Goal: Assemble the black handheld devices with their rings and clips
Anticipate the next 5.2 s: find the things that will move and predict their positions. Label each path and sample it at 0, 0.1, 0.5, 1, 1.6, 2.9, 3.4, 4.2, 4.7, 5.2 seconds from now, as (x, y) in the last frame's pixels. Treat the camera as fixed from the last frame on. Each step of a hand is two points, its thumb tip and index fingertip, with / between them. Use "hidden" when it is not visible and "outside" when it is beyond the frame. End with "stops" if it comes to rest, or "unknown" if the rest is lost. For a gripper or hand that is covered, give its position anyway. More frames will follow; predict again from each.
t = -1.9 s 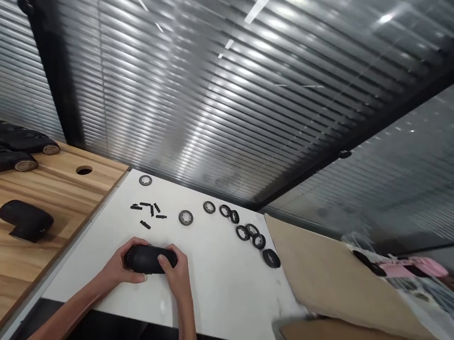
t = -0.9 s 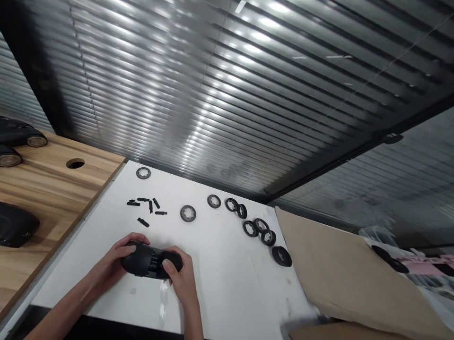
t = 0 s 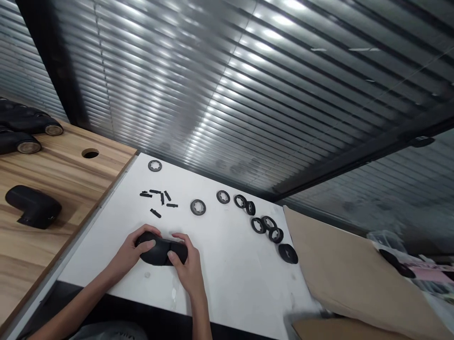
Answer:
black handheld device with metal mesh head: (161, 249) (162, 249) (161, 250) (172, 242) (167, 250) (173, 265) (172, 265) (167, 240) (164, 239) (164, 243)
left hand: (155, 239)/(158, 237) (154, 239)/(157, 237) (157, 243)/(158, 238) (161, 237)/(158, 220) (164, 262)/(160, 239) (163, 279)/(178, 249) (163, 280)/(177, 248) (153, 229)/(158, 225) (142, 216)/(159, 226) (153, 231)/(161, 229)
right hand: (168, 249)/(171, 236) (168, 249)/(170, 237) (170, 245)/(173, 247) (172, 253)/(182, 241) (173, 246)/(177, 244) (217, 248)/(191, 249) (219, 247)/(190, 250) (192, 239)/(188, 245) (190, 240)/(186, 245) (174, 237)/(181, 234)

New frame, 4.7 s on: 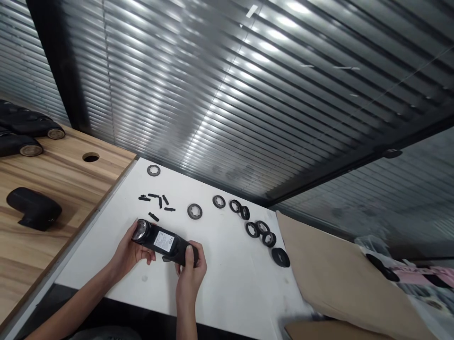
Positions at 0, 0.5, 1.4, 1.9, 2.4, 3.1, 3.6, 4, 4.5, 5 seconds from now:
black handheld device with metal mesh head: (162, 242) (162, 245) (162, 256) (186, 300) (195, 302) outside outside (227, 313) (230, 262) (230, 267)
left hand: (141, 218)/(157, 229) (152, 233)/(159, 231) (164, 268)/(160, 237) (174, 304)/(192, 269) (185, 301)/(196, 280) (224, 331)/(217, 280) outside/(223, 310) (213, 294)/(211, 287) (236, 251)/(230, 241) (236, 258)/(232, 252)
right hand: (188, 243)/(183, 248) (172, 239)/(178, 236) (194, 249)/(176, 239) (239, 270)/(217, 286) (258, 284)/(229, 297) outside/(283, 317) outside (280, 331)/(234, 293) (250, 265)/(254, 258) (250, 263)/(244, 259)

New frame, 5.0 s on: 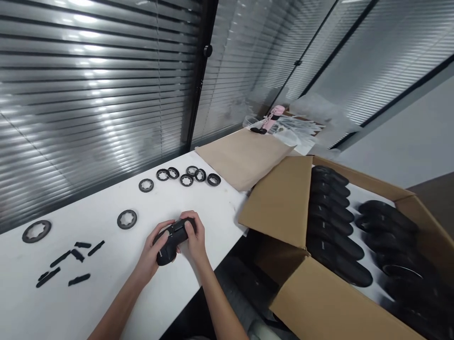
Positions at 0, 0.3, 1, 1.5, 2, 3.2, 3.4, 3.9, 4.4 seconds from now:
black handheld device with metal mesh head: (174, 240) (172, 240) (164, 244) (160, 241) (169, 243) (158, 228) (151, 218) (145, 222) (152, 222)
black ring cap: (214, 178) (214, 178) (214, 178) (214, 178) (214, 178) (214, 178) (214, 178) (213, 182) (196, 208)
left hand: (170, 229)/(173, 222) (171, 231)/(173, 220) (152, 226)/(164, 219) (153, 226)/(165, 219) (162, 229)/(173, 224) (149, 215)/(154, 213) (143, 212)/(150, 204) (139, 213)/(154, 209) (139, 227)/(153, 209)
right hand: (184, 219)/(181, 220) (186, 220)/(183, 222) (169, 227)/(174, 229) (180, 208)/(169, 212) (210, 213)/(178, 222) (185, 204)/(179, 199) (206, 187)/(210, 181) (207, 184)/(208, 184) (199, 212)/(199, 201)

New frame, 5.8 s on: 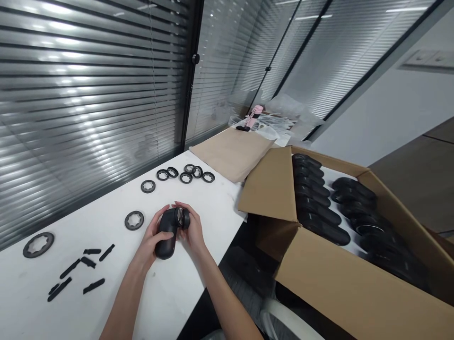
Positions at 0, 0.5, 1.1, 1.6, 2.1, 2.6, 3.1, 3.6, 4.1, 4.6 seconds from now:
black handheld device with metal mesh head: (167, 232) (170, 235) (163, 240) stops
left hand: (173, 231)/(168, 206) (168, 215)/(170, 209) (166, 217)/(173, 211) (167, 220)/(173, 211) (167, 219)/(180, 214) (165, 219)/(175, 212) stops
right hand: (183, 214)/(175, 205) (182, 209)/(173, 206) (180, 212)/(169, 205) (180, 209)/(176, 213) (180, 208)/(174, 215) (182, 207)/(177, 209) (179, 209)/(178, 214) (181, 206)/(187, 222) stops

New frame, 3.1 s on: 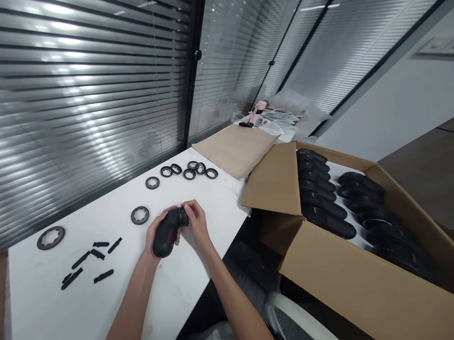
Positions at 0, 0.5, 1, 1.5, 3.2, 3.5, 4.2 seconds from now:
right hand: (184, 204)/(183, 208) (186, 201)/(191, 216) stops

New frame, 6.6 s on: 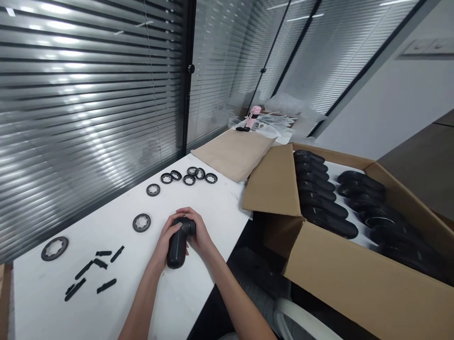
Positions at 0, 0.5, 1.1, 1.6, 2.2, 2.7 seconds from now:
black handheld device with metal mesh head: (178, 243) (178, 243) (179, 244) (173, 246) (166, 247) (160, 244)
black ring cap: (192, 227) (192, 227) (194, 227) (186, 227) (178, 227) (170, 224)
left hand: (181, 222)/(183, 216) (182, 222)/(183, 216) (185, 224)/(184, 214) (176, 222)/(173, 209) (166, 223)/(162, 205) (158, 220)/(158, 205)
right hand: (186, 215)/(178, 213) (186, 216)/(178, 214) (190, 207)/(180, 217) (179, 208)/(173, 221) (173, 207)/(166, 221) (162, 207)/(161, 220)

